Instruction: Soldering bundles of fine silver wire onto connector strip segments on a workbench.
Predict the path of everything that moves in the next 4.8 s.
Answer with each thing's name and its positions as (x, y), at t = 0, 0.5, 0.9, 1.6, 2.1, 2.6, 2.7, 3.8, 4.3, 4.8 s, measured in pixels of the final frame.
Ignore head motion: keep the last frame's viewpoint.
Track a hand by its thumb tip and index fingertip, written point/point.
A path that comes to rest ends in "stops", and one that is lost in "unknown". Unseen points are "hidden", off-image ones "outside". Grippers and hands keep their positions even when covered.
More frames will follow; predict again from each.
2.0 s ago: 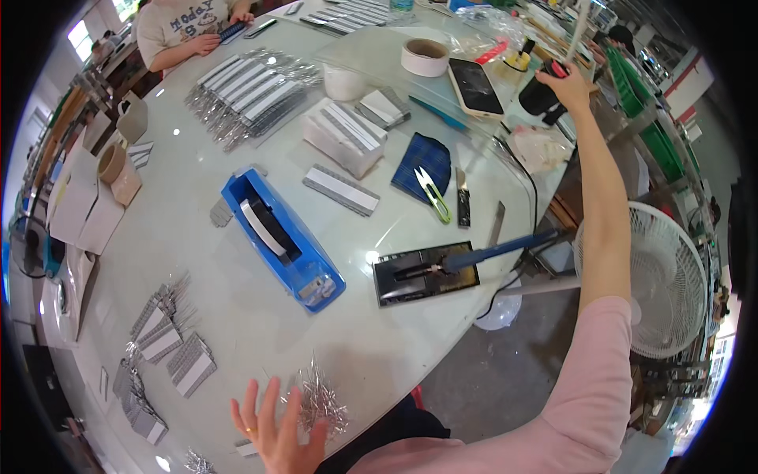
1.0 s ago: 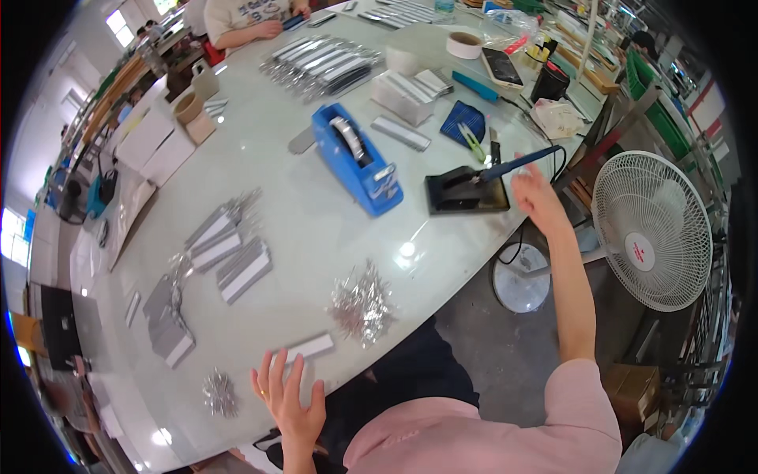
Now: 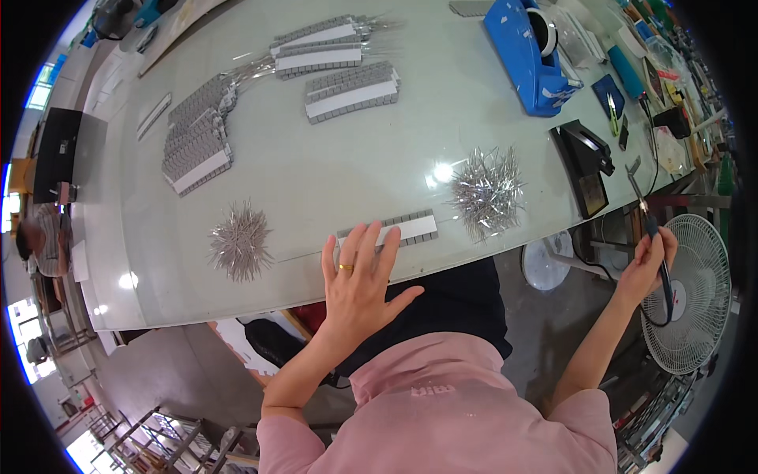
blue-handled soldering iron: (651, 231) (548, 237) (509, 258) (490, 256) (494, 251) (497, 247) (494, 250) (528, 250) (539, 254) (548, 243)
grey and white connector strip: (387, 232) (381, 251) (380, 242) (379, 240) (380, 237) hidden hidden (379, 232) (385, 230) (394, 283)
left hand: (413, 285)/(392, 233) (397, 286)/(386, 244) (399, 290)/(384, 235) (406, 291)/(404, 242) (408, 289)/(407, 239) unknown
right hand: (659, 236)/(660, 227) (555, 256)/(557, 234) (503, 279)/(524, 263) (484, 277)/(502, 265) (492, 265)/(507, 258) (492, 262)/(506, 253) (488, 264)/(503, 253) (528, 255)/(538, 247) (545, 254)/(552, 249) (556, 244)/(560, 241)

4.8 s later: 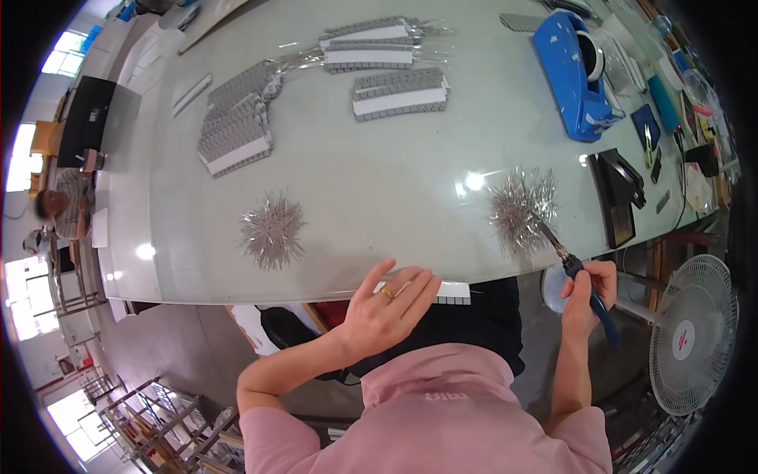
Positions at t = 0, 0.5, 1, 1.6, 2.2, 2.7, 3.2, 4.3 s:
blue-handled soldering iron: (576, 270) (585, 263) (588, 254) (585, 254) (578, 256) (581, 272) (581, 286) (569, 293)
grey and white connector strip: (424, 292) (372, 36) (373, 35) (370, 29) (375, 29) (375, 29) (375, 29) hidden
grey and white connector strip: hidden hidden hidden hidden (397, 104) (402, 179) (411, 236) (406, 243)
left hand: (416, 295)/(433, 278) (365, 52)/(380, 36) (365, 74)/(375, 48) (372, 66)/(371, 26) (402, 123)/(403, 91) (405, 197)/(416, 170) (424, 257)/(434, 225) (476, 277)/(485, 239)
right hand: (582, 272)/(586, 269) (591, 266)/(595, 264) (593, 257)/(596, 256) (591, 256)/(593, 256) (584, 255)/(586, 255) (586, 274)/(589, 273) (587, 287)/(591, 284) (572, 296)/(581, 290)

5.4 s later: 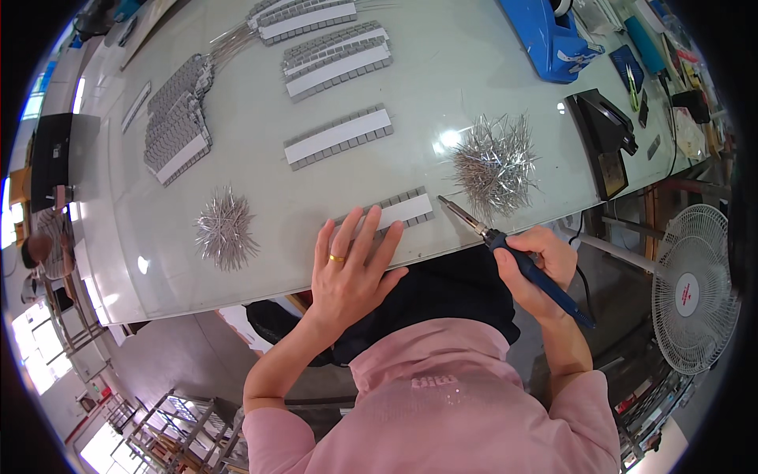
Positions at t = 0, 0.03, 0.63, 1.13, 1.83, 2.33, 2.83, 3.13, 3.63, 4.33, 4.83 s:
blue-handled soldering iron: (503, 246) (503, 246) (510, 238) (538, 246) (471, 258) (462, 264) (385, 284) (353, 281) (355, 282) (515, 238) (536, 228)
grey and white connector strip: (381, 217) (379, 217) (386, 214) (387, 214) (387, 214) (387, 214) (387, 214) (387, 214) (387, 214) (386, 213) (411, 247)
left hand: (398, 268)/(397, 227) (399, 268)/(396, 227) (402, 266)/(404, 226) (336, 262)/(313, 223) (307, 278)/(263, 247) (356, 279)/(320, 242) (363, 276)/(333, 236) (362, 276)/(333, 236) (331, 285)/(299, 254) (424, 263)/(393, 207) (407, 265)/(413, 241)
right hand: (498, 254)/(512, 243) (499, 252)/(513, 242) (508, 240)/(521, 236) (541, 241)/(552, 234) (491, 255)/(505, 241) (484, 258)/(494, 248) (422, 275)/(435, 258) (400, 270)/(406, 257) (395, 267)/(406, 258) (527, 233)/(537, 225) (545, 224)/(552, 220)

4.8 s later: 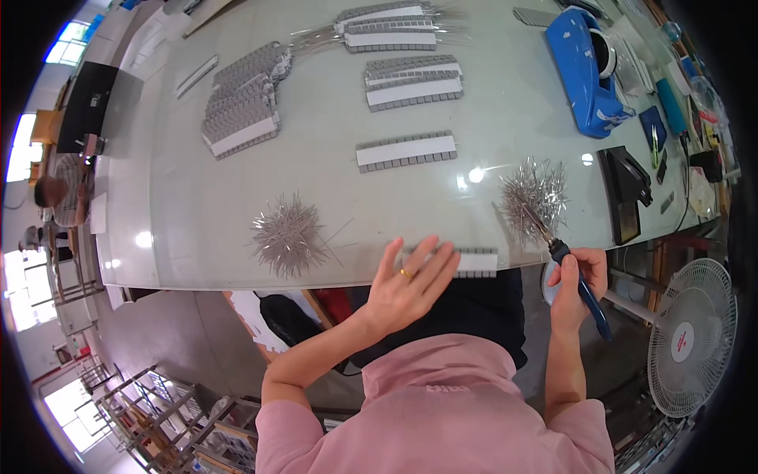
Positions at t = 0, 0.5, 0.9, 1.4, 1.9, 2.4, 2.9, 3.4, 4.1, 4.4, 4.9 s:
blue-handled soldering iron: (563, 256) (598, 242) (598, 232) (596, 227) (595, 222) (625, 230) (660, 214) (650, 202) stops
grey and white connector strip: (450, 262) (403, 55) (391, 39) (390, 34) (388, 22) (387, 25) (391, 29) (384, 37) (386, 47) (386, 48) hidden
left hand: (440, 279)/(450, 258) (382, 74)/(395, 54) (382, 49)/(391, 27) (388, 48)/(391, 21) (389, 42)/(391, 12) (387, 43)/(395, 11) (379, 48)/(389, 12) (386, 52)/(387, 12) (371, 61)/(360, 29) (370, 57)/(364, 22) (366, 56)/(364, 48)
right hand: (567, 257)/(573, 254) (600, 249)/(602, 248) (600, 244)/(601, 244) unknown

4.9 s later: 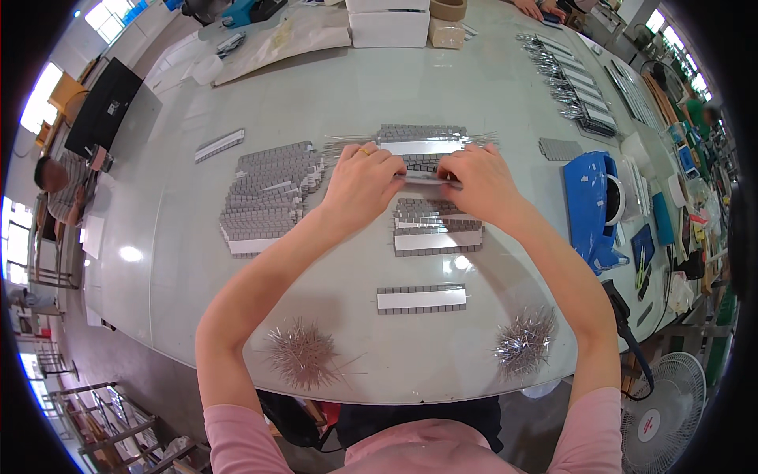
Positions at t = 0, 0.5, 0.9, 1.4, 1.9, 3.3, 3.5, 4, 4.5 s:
stack of wired connector strips: (423, 178) (425, 151) (427, 149) (421, 145) (426, 143) (441, 144) (436, 143) (433, 139) (428, 149)
white tape roll: (680, 190) (680, 190) (680, 190) (680, 190) (680, 190) (478, 72) (430, 99) (428, 100) (427, 104)
left hand: (400, 184)/(400, 175) (406, 165)/(410, 132) (409, 169)/(413, 125) (409, 169)/(412, 118) (397, 164)/(414, 116) (413, 164)/(421, 102) (416, 163)/(418, 93) (417, 158)/(413, 85) (412, 156)/(400, 84)
right hand: (449, 187)/(450, 180) (450, 152)/(445, 140) (444, 163)/(441, 128) (441, 163)/(423, 121) (435, 165)/(414, 122) (501, 89)/(493, 83) (453, 109)/(444, 105) (452, 116)/(442, 114) (531, 360)/(502, 322)

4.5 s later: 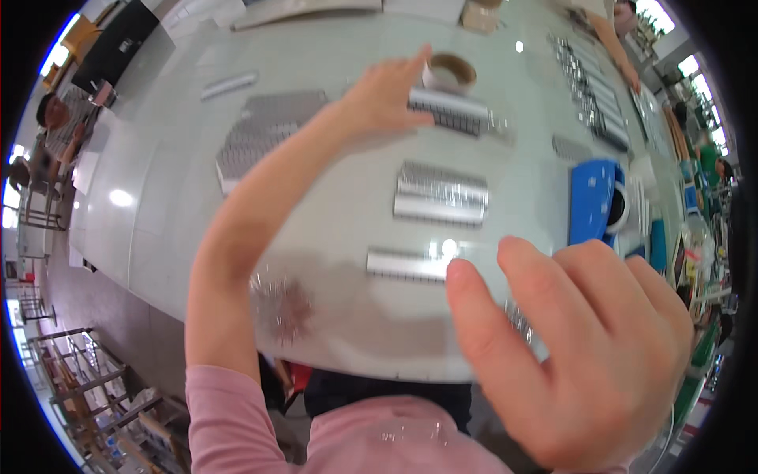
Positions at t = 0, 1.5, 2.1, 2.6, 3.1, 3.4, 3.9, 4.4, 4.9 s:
blue-handled soldering iron: hidden (613, 386) (499, 388) (491, 380) (498, 375) (498, 378) (514, 382) (456, 370) (416, 368)
grey and white connector strip: (410, 265) (410, 265) (410, 307) (404, 323) (410, 326) stops
stack of wired connector strips: (445, 111) (484, 171) (484, 171) hidden hidden hidden hidden hidden hidden
left hand: (425, 121)/(425, 50) (456, 370)/(471, 337) (415, 354)/(436, 323) (405, 361)/(425, 329) (412, 364)/(430, 332) (413, 364)/(432, 332) (380, 354)/(385, 318) (342, 340)/(340, 306) (343, 346)/(353, 315)
right hand: (529, 332)/(506, 283) (620, 385)/(619, 384) (492, 390)/(508, 387) (484, 380)/(498, 382) (495, 372)/(506, 375) (493, 378)/(505, 379) (508, 382)/(522, 377) (459, 376)/(472, 366) (419, 373)/(431, 365)

